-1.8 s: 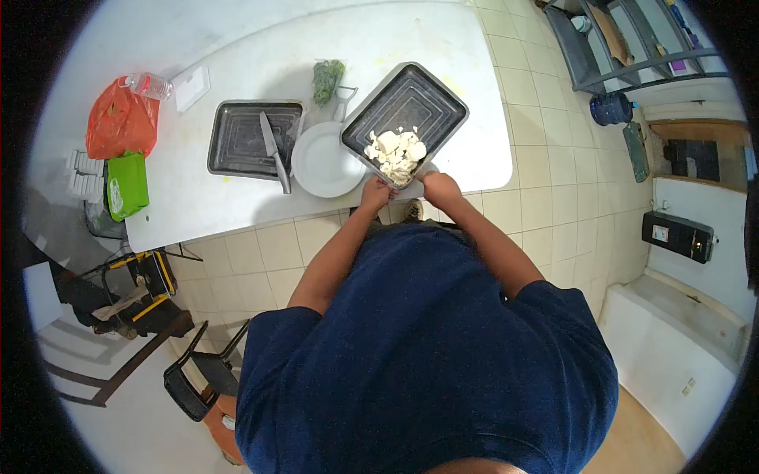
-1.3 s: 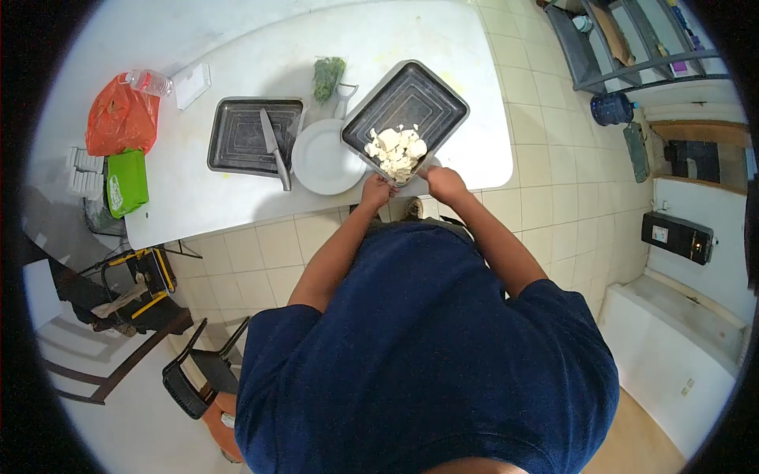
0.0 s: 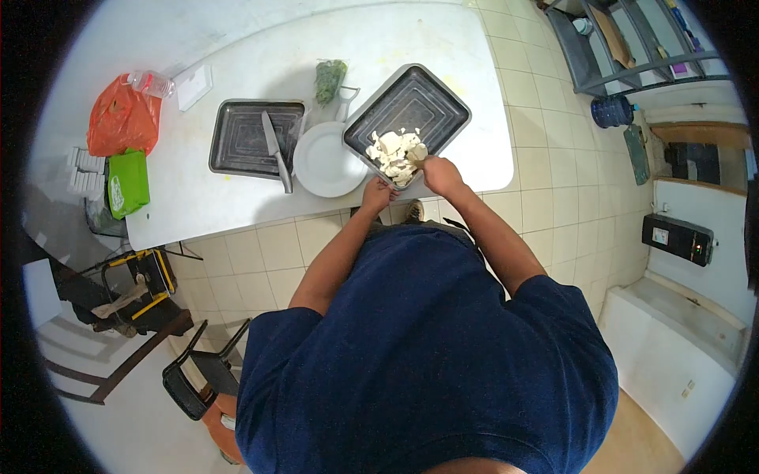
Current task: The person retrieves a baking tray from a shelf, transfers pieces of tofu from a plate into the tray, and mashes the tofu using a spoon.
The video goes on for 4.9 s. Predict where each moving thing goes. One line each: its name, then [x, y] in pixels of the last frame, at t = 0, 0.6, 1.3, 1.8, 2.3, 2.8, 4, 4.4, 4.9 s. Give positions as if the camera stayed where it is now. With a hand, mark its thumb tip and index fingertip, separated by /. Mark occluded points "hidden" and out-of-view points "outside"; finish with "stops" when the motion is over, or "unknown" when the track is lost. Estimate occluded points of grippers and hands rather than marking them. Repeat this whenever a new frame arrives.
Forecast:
right hand: [430, 173]/[419, 165] [432, 171]/[420, 162] [420, 168]/[411, 162] [434, 171]/[424, 162] [431, 173]/[420, 164] [438, 171]/[428, 162] [416, 155]/[417, 152] [426, 173]/[424, 169] [422, 179]/[419, 173]

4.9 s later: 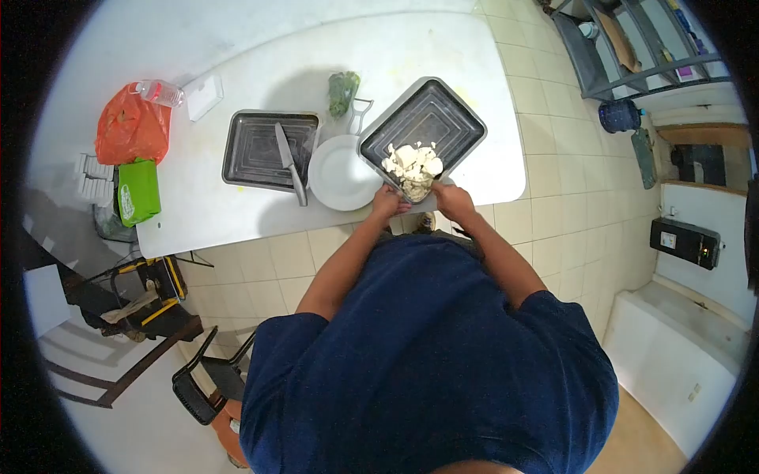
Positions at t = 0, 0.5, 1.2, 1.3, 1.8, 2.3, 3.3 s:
metal spoon: [428, 187] [430, 181] [435, 174] [433, 174] [434, 170] [409, 156] [432, 188]
right hand: [438, 193]/[435, 187] [444, 187]/[439, 184] [448, 179]/[444, 176] [446, 180]/[442, 177] [451, 176]/[450, 173] [415, 164]/[413, 158] [441, 192]/[438, 186]

